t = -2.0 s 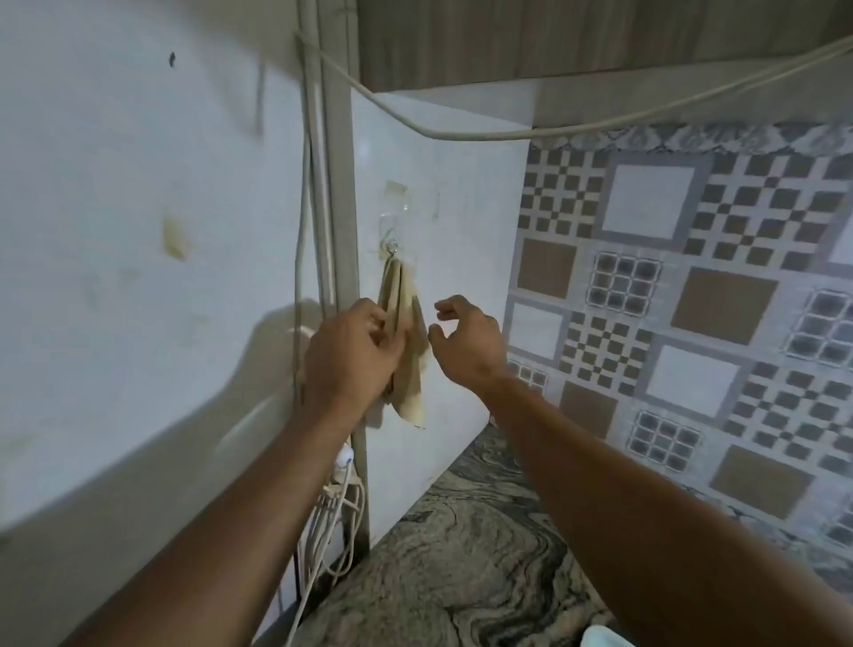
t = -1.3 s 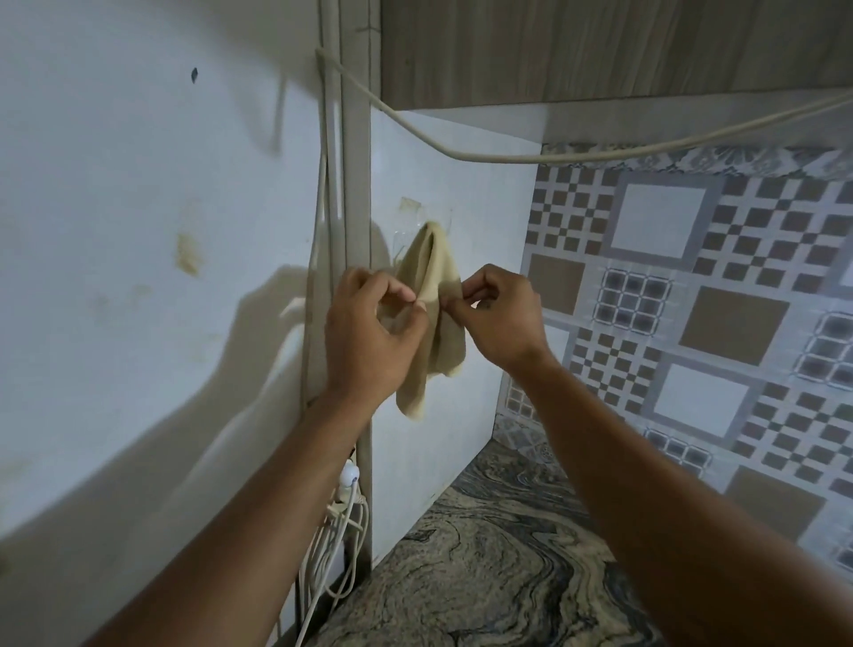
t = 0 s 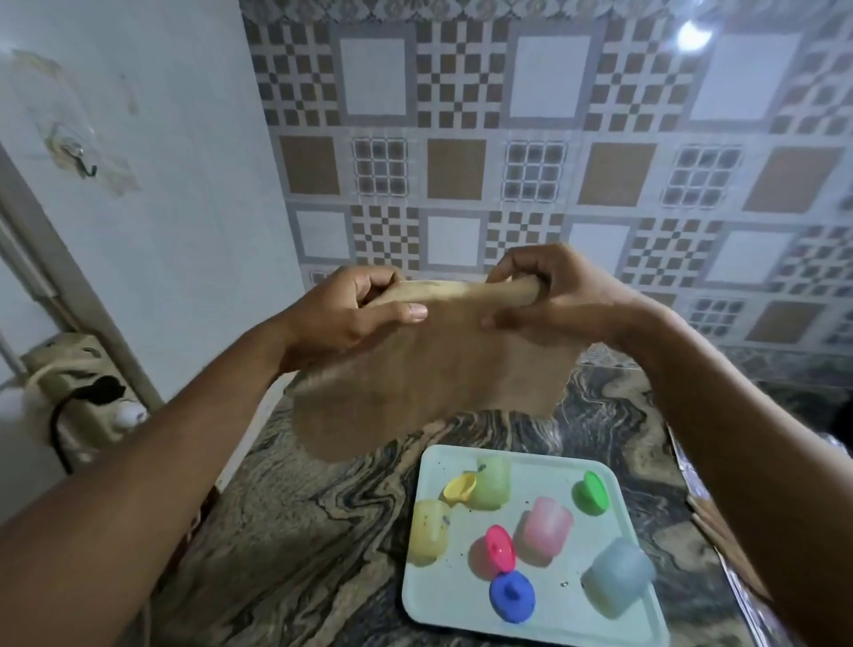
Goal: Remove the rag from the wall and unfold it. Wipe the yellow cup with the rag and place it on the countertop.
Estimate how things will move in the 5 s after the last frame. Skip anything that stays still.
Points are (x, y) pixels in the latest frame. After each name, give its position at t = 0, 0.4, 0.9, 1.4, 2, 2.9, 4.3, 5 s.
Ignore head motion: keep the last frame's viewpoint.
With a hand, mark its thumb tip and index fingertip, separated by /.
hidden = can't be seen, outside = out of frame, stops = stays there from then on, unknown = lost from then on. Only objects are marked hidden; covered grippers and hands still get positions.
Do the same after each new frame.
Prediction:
beige rag: (433, 363) (484, 380) (504, 405) (507, 513) (523, 535) (552, 577) (548, 438) (532, 461)
yellow plastic cup: (428, 530) (428, 530) (428, 530) (428, 530) (434, 526) (473, 478) (486, 465) (478, 476)
left hand: (429, 304)/(413, 317) (461, 313)/(463, 307) (512, 334)/(513, 333) (523, 392)/(520, 388) (432, 564)/(438, 491) (474, 521)/(453, 435) (502, 498)/(468, 415) (511, 506)/(476, 416)
right hand: (483, 321)/(493, 297) (486, 315)/(524, 336) (511, 367)/(511, 366) (481, 445)/(477, 435) unknown

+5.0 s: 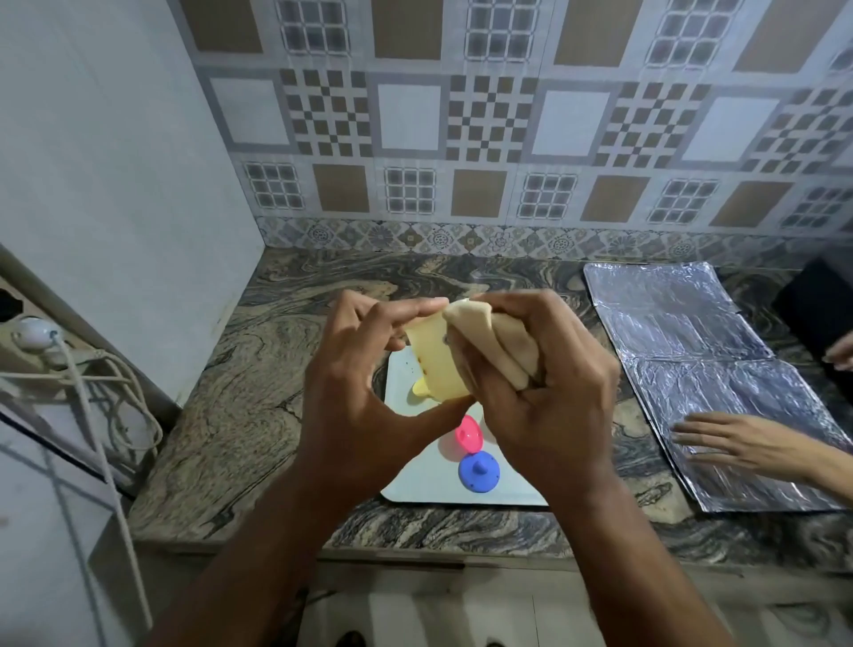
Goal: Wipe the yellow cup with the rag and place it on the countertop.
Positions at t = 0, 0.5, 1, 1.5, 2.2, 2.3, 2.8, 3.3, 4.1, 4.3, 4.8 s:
beige rag: (498, 344) (528, 366) (510, 327) (530, 362) (548, 307) (562, 317) (518, 376) (545, 341) (538, 319) (557, 350) (520, 345)
yellow plastic cup: (436, 358) (432, 320) (445, 342) (436, 300) (464, 337) (446, 317) (447, 315) (431, 320) (459, 343) (441, 322) (450, 349)
left hand: (475, 392)/(436, 301) (459, 376)/(392, 296) (476, 385)/(434, 294) (453, 363)/(393, 288) (468, 384)/(426, 301) (458, 376)/(398, 298) (459, 362)/(405, 275) (445, 379)/(386, 302) (462, 388)/(420, 300) (454, 381)/(390, 302) (472, 387)/(418, 292)
right hand: (465, 330)/(489, 315) (506, 336)/(527, 327) (532, 303)/(532, 330) (508, 331)/(533, 318) (514, 279)/(534, 277) (539, 280)/(560, 276) (487, 350)/(511, 331) (517, 305)/(537, 300) (504, 292)/(521, 285) (537, 310)/(551, 307) (490, 314)/(513, 297)

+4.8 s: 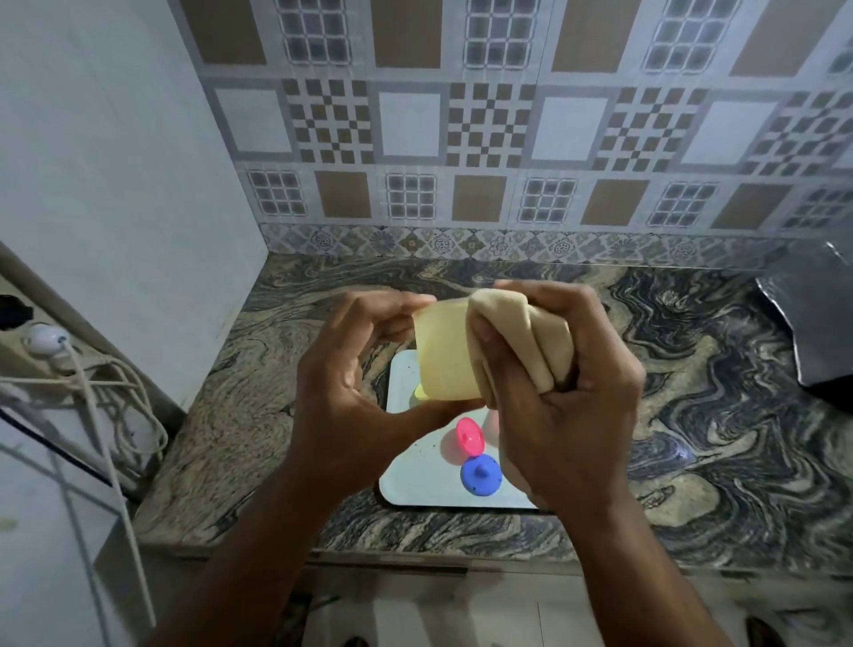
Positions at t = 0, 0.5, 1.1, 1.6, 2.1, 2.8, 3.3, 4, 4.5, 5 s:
beige rag: (517, 347) (545, 340) (552, 345) (545, 342) (530, 373) (543, 382) (537, 357) (495, 430) (512, 454) (568, 469)
yellow plastic cup: (446, 350) (424, 315) (439, 320) (452, 343) (481, 336) (494, 346) (489, 372) (311, 454) (320, 482) (349, 474)
yellow plastic lid: (418, 392) (418, 392) (418, 392) (418, 392) (418, 392) (418, 392) (418, 392) (418, 392) (418, 392) (432, 382)
left hand: (471, 389)/(417, 296) (444, 368)/(392, 281) (455, 370)/(412, 305) (442, 315)/(460, 310) (434, 322)/(489, 320) (494, 339)/(496, 333) (500, 361)/(500, 351) (366, 461)/(345, 412) (355, 519)/(344, 457) (430, 404)/(426, 392)
right hand: (488, 316)/(510, 300) (523, 304)/(534, 300) (523, 303)/(538, 298) (513, 310)/(527, 299) (546, 320)/(553, 324) (519, 361)/(556, 340) (516, 331)/(538, 315) (470, 357)/(488, 370) (492, 384)/(506, 395) (554, 396)/(565, 406)

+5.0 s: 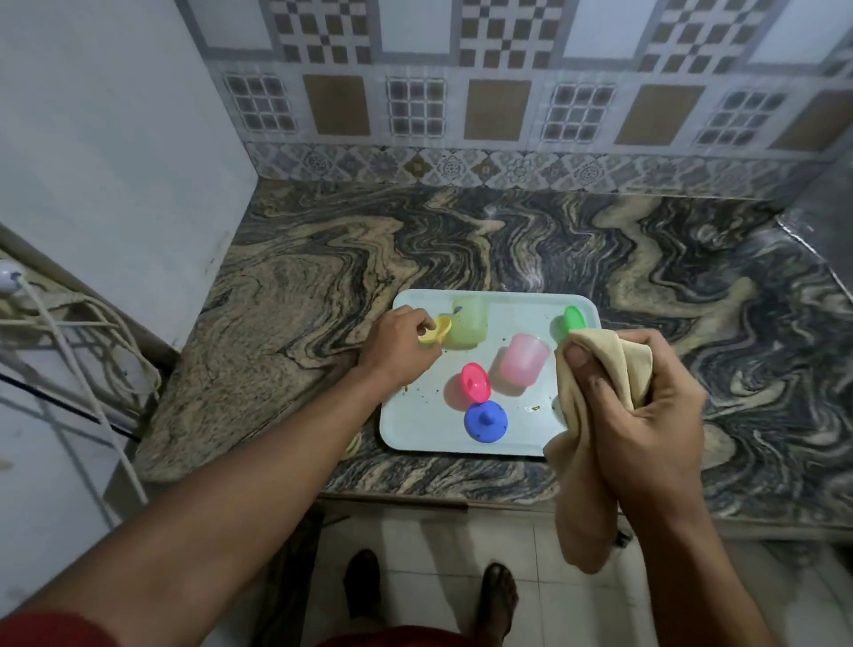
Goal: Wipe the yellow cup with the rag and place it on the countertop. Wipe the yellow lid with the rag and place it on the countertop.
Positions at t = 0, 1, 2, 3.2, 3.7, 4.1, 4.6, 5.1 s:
beige rag: (586, 434) (517, 383) (552, 271) (538, 317) (547, 328) (554, 340) (540, 290) (550, 339)
yellow plastic lid: (436, 328) (429, 273) (438, 351) (445, 328) (449, 309) (448, 306) (458, 336) (453, 297)
left hand: (434, 349)/(430, 335) (406, 321)/(404, 302) (413, 325)/(416, 321) (463, 361)/(472, 303) (479, 335)/(480, 292) (466, 336)/(477, 316) (461, 345)/(475, 323) (435, 311)/(462, 277)
right hand: (577, 350)/(589, 362) (528, 322)/(550, 310) (527, 207)/(561, 215) (490, 275)/(527, 261) (530, 265)/(567, 268) (519, 286)/(572, 274) (504, 254)/(540, 255) (523, 285)/(566, 296)

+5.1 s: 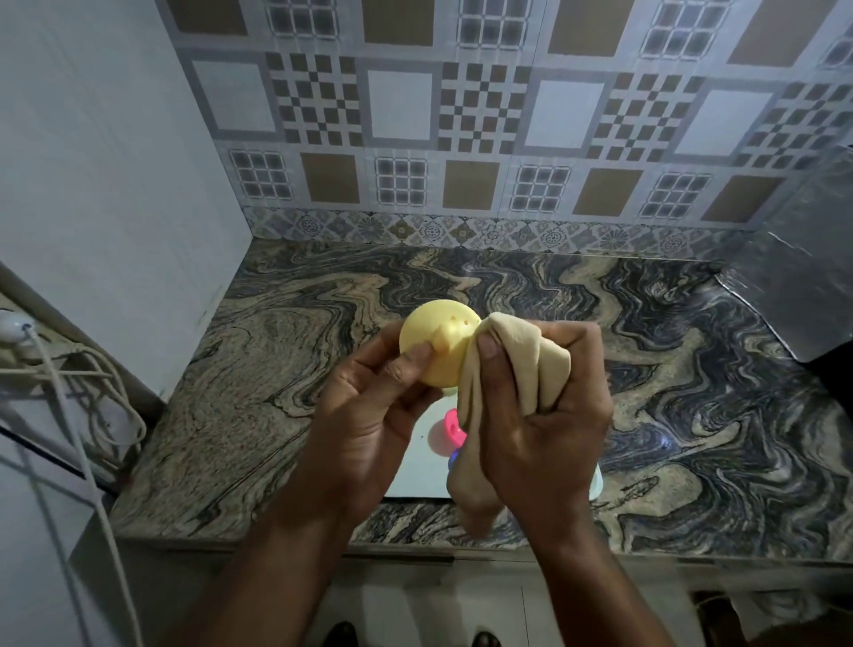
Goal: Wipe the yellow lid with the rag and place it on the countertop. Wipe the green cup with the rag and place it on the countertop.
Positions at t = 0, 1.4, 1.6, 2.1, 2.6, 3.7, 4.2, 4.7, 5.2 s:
beige rag: (517, 376) (503, 418) (493, 419) (467, 445) (452, 477) (536, 462) (597, 511) (589, 478) (550, 386)
yellow plastic lid: (440, 341) (447, 365) (442, 367) (303, 354) (307, 461) (333, 480) (333, 480) (333, 480) hidden
green plastic cup: hidden hidden hidden (438, 372) (438, 372) (438, 372) (449, 367) (470, 344) (467, 331)
left hand: (423, 355)/(445, 327) (446, 384)/(429, 346) (436, 376)/(423, 359) (286, 378)/(339, 354) (295, 462)/(281, 465) (337, 435)/(321, 425) (451, 391)/(445, 338) (469, 378)/(462, 311) (478, 394)/(450, 283)
right hand: (494, 333)/(528, 341) (479, 339)/(502, 340) (472, 340)/(494, 344) (449, 361)/(466, 362) (433, 395)/(453, 395) (525, 383)/(538, 385) (596, 443)/(594, 438) (587, 406)/(605, 413) (509, 360)/(539, 342)

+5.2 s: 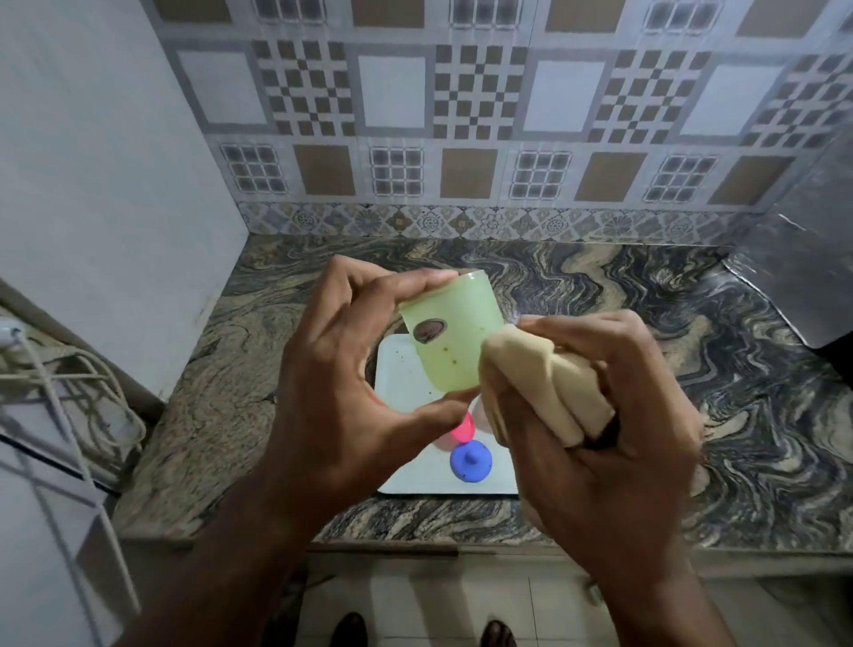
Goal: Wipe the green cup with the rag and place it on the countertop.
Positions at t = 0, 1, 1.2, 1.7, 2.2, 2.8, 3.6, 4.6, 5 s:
beige rag: (544, 387) (510, 360) (534, 317) (547, 371) (538, 306) (537, 362) (535, 378) (524, 374) (539, 315)
green plastic cup: (453, 331) (429, 323) (442, 338) (430, 301) (450, 331) (428, 305) (435, 304) (428, 307) (450, 328)
left hand: (470, 395)/(439, 279) (470, 378)/(431, 263) (470, 386)/(432, 282) (468, 366)/(389, 269) (468, 385)/(411, 284) (457, 361)/(388, 261) (450, 360)/(381, 268) (450, 361)/(384, 271) (463, 380)/(396, 283)
right hand: (501, 360)/(532, 340) (468, 330)/(499, 309) (500, 283)/(521, 277) (510, 328)/(554, 314) (508, 256)/(529, 258) (504, 321)/(540, 303) (506, 334)/(539, 322) (496, 333)/(521, 323) (507, 275)/(523, 270)

